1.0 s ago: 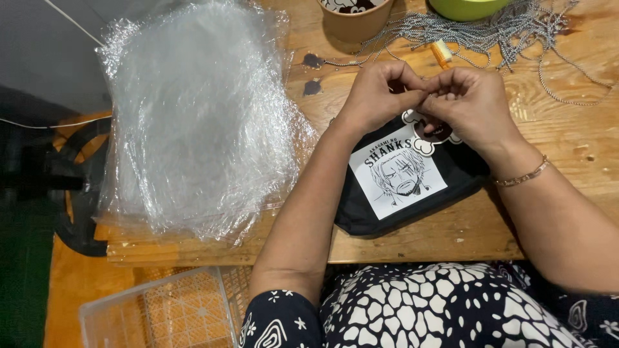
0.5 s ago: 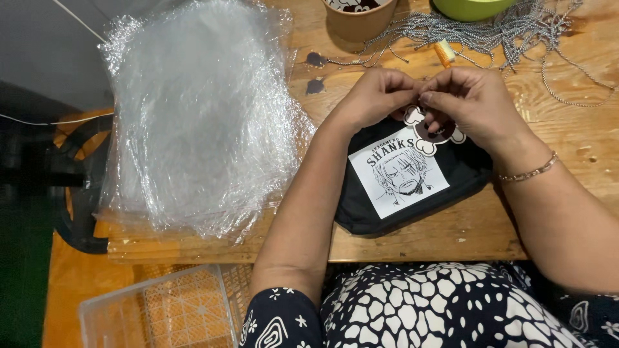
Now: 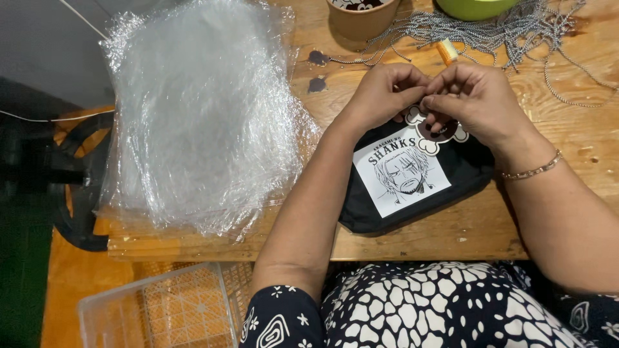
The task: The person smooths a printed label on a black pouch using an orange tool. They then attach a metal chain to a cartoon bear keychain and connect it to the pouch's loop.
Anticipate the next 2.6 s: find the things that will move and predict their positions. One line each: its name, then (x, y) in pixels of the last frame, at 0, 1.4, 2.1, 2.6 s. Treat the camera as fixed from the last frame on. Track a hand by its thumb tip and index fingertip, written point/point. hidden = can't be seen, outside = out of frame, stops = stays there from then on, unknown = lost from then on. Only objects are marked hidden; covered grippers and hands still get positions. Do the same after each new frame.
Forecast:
left hand: (426, 91)/(429, 92) (423, 96)/(417, 102) (423, 85)/(414, 96) (422, 103)/(416, 107)
right hand: (423, 101)/(429, 94) (433, 96)/(429, 85) (422, 97)/(427, 94) (429, 88)/(431, 87)

